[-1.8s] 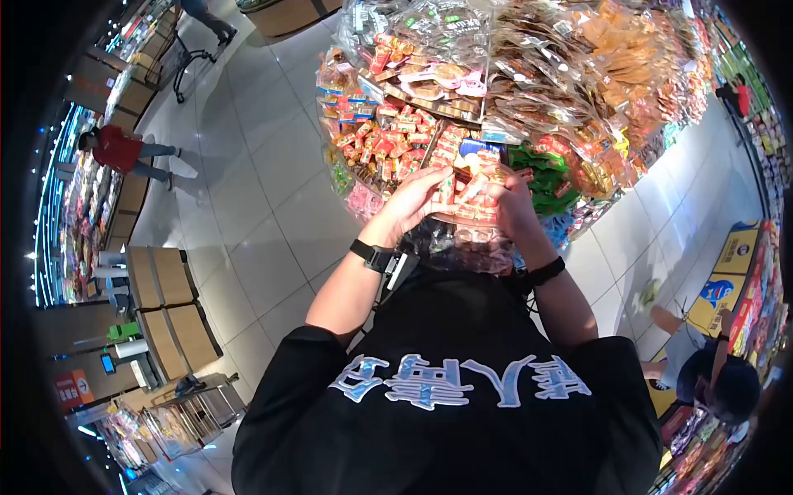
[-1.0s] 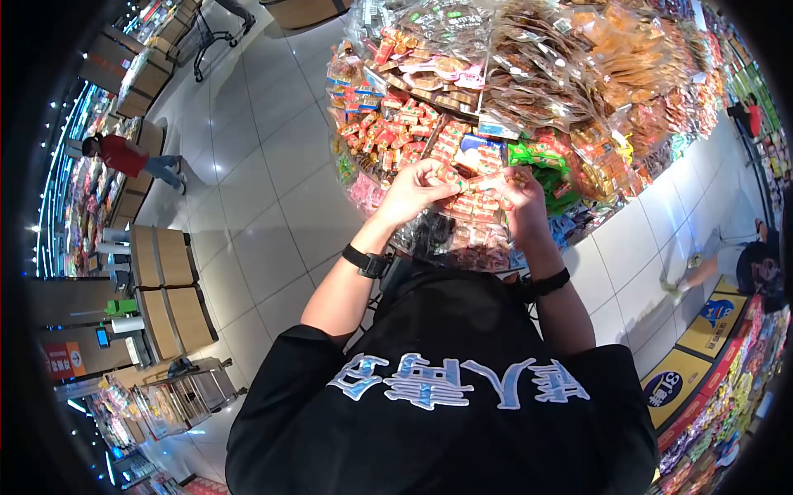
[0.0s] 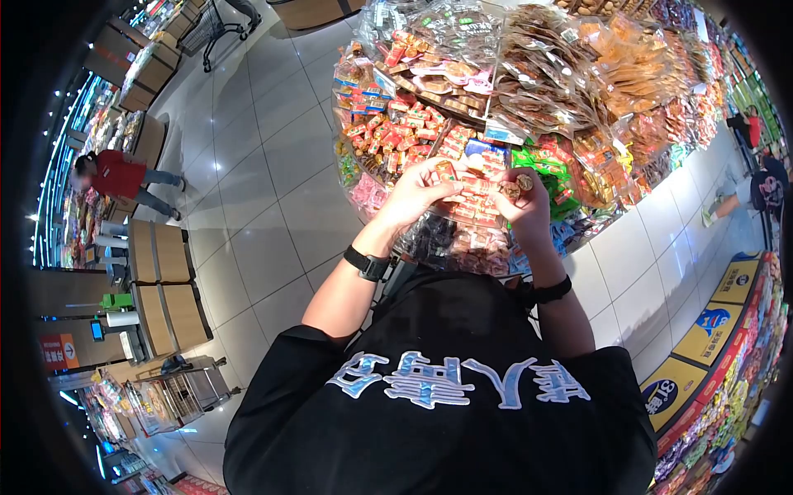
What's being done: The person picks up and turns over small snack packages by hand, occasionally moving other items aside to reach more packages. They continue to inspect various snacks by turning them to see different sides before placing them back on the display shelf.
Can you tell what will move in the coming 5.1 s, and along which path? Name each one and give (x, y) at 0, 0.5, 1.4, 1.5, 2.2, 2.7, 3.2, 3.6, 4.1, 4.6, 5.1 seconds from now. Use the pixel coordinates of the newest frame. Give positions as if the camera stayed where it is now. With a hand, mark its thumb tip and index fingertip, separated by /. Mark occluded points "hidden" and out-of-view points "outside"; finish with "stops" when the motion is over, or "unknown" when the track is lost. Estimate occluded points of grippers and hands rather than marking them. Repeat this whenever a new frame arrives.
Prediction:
bunch of small red snack packs: (478, 183) (474, 185) (464, 188) (464, 187) (464, 192) (463, 196) (450, 180) (449, 186) (448, 196) (453, 195) (458, 194)
left hand: (457, 184)/(462, 172) (457, 185)/(461, 172) (445, 162)/(463, 165) (446, 165)/(464, 168) (444, 167)/(464, 173) (443, 171)/(463, 178) (430, 167)/(449, 167) (439, 177)/(450, 177) (441, 186)/(449, 184) (443, 187)/(451, 187) (460, 181)/(467, 182)
right hand: (491, 194)/(505, 180) (490, 194)/(503, 182) (467, 204)/(484, 187) (468, 204)/(485, 187) (496, 181)/(486, 173) (489, 179)/(485, 175) (479, 182)/(477, 188) (465, 196)/(468, 197) (502, 184)/(484, 179) (498, 180)/(481, 175) (470, 181)/(473, 171)

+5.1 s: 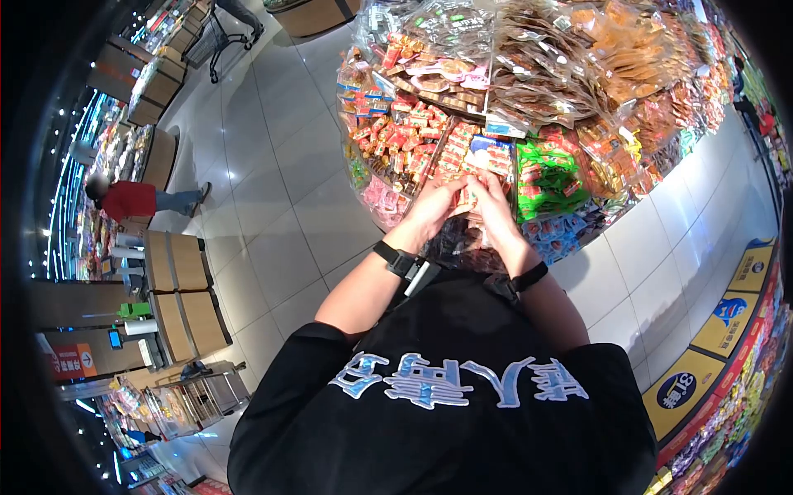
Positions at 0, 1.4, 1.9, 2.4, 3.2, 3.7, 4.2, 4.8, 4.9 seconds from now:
bunch of small red snack packs: (462, 191) (401, 135) (404, 137) (405, 134) (403, 137) (411, 143) (411, 143) hidden hidden
left hand: (463, 177)/(470, 179) (372, 131)/(377, 129) (382, 125)/(391, 124) (379, 122)/(384, 126) (378, 123)/(384, 128) (370, 123)/(372, 130) (367, 138)/(372, 144) (398, 203)/(405, 206) (399, 213)/(406, 216)
right hand: (472, 177)/(476, 167) (384, 127)/(389, 103) (378, 121)/(385, 94) (376, 126)/(384, 103) (372, 129)/(386, 97) (401, 138)/(412, 120) (479, 152)/(488, 140) (459, 186)/(468, 159) (459, 191)/(468, 160)

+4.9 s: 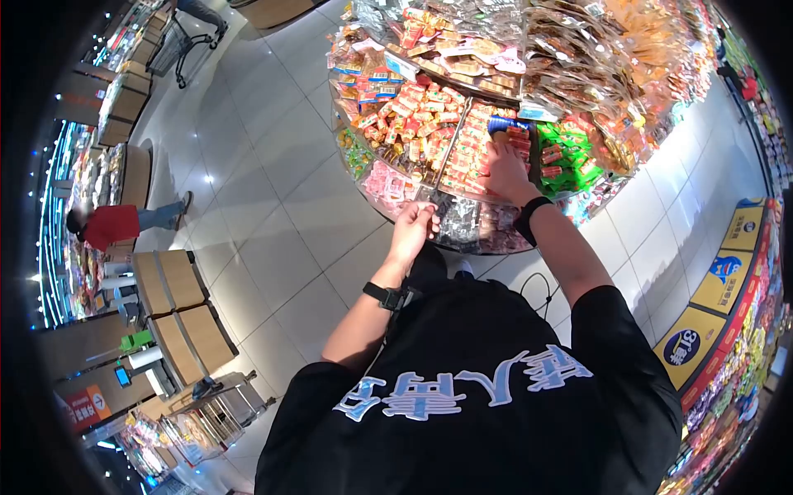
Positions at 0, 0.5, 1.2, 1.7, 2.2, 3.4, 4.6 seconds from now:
bunch of small red snack packs: hidden hidden (494, 166) (496, 163) (491, 162) (521, 217) (493, 319)
left hand: (430, 207)/(437, 209) (418, 195)/(425, 199) (429, 176)/(433, 180) (462, 192)/(465, 191) (472, 202)/(471, 195) (480, 201)/(495, 206) (459, 310)/(472, 299)
right hand: (484, 176)/(491, 144) (479, 180)/(486, 157) (481, 175)/(481, 162) (492, 178)/(493, 164) (489, 178)/(486, 166) (532, 219)/(538, 204) (509, 321)/(510, 302)

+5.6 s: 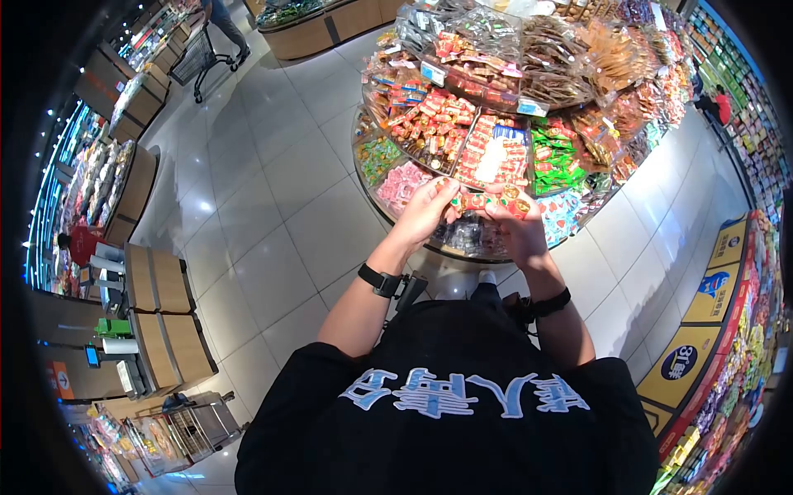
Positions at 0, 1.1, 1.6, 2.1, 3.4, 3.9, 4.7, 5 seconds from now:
bunch of small red snack packs: (483, 202) (508, 191) (507, 184) (494, 182) (481, 179) (480, 181) (475, 180) (475, 185)
left hand: (455, 182)/(466, 190) (496, 163)/(514, 176) (498, 162)/(516, 173) (492, 165)/(505, 169) (463, 155)/(486, 157) (462, 155)/(484, 158) (459, 155)/(481, 161) (470, 167)/(486, 171)
right hand: (493, 208)/(492, 192) (538, 186)/(534, 181) (539, 175)/(529, 165) (517, 158)/(513, 160) (530, 170)/(509, 168) (523, 169)/(513, 170) (513, 174)/(505, 160) (479, 183)/(491, 170)

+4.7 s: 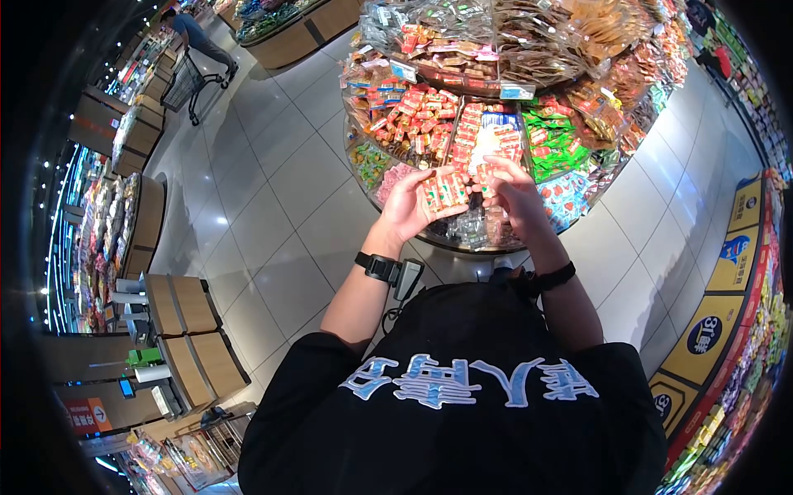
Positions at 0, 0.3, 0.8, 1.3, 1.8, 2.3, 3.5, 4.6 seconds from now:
bunch of small red snack packs: (451, 192) (453, 196) (459, 199) (485, 208) (522, 196) (530, 157) (423, 40) (431, 40)
left hand: (429, 167)/(456, 168) (445, 176)/(466, 178) (459, 182)/(474, 181) (478, 190)/(497, 198) (522, 173)/(536, 183) (506, 132)/(521, 139) (398, 57)/(409, 61) (400, 109)/(420, 113)
right hand: (491, 180)/(483, 163) (456, 194)/(468, 177) (455, 205)/(466, 176) (477, 214)/(488, 189) (514, 201)/(520, 187) (533, 144)/(528, 135) (414, 36)/(413, 16) (491, 148)/(494, 143)

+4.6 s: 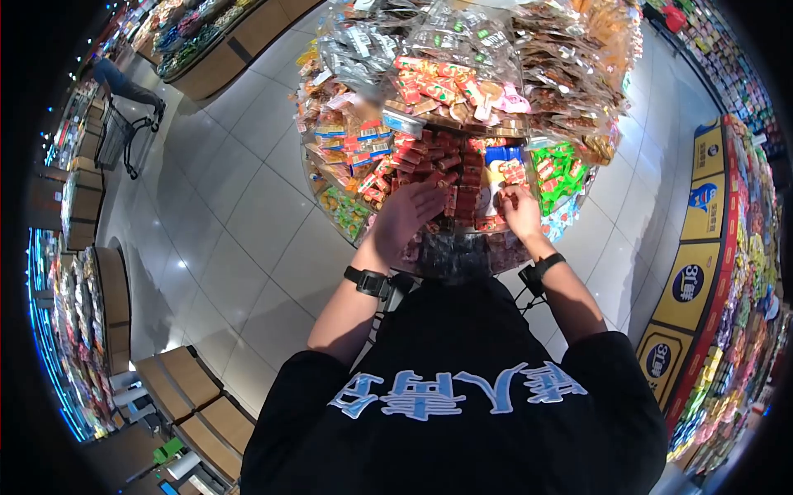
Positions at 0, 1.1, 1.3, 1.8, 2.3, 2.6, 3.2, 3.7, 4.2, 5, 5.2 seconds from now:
bunch of small red snack packs: hidden (507, 169) (506, 171) (486, 186) (518, 209) (569, 220) (612, 258) (601, 272) (587, 259) stops
left hand: (414, 184)/(436, 184) (420, 212)/(439, 214) (421, 211)/(439, 214) (471, 188)/(491, 193) (498, 189)/(509, 183) (559, 207)/(563, 195) (608, 255)/(605, 226) (591, 250)/(593, 242) (573, 248)/(571, 238) (562, 254)/(566, 240) (564, 255)/(569, 243)
right hand: (507, 199)/(509, 192) (508, 179)/(504, 162) (508, 183)/(504, 165) (483, 198)/(488, 179) (515, 232)/(520, 191) (570, 235)/(580, 198) (616, 281)/(628, 245) (611, 283)/(609, 269) (590, 280)/(605, 256) (596, 258)/(594, 235) (598, 273)/(593, 238)

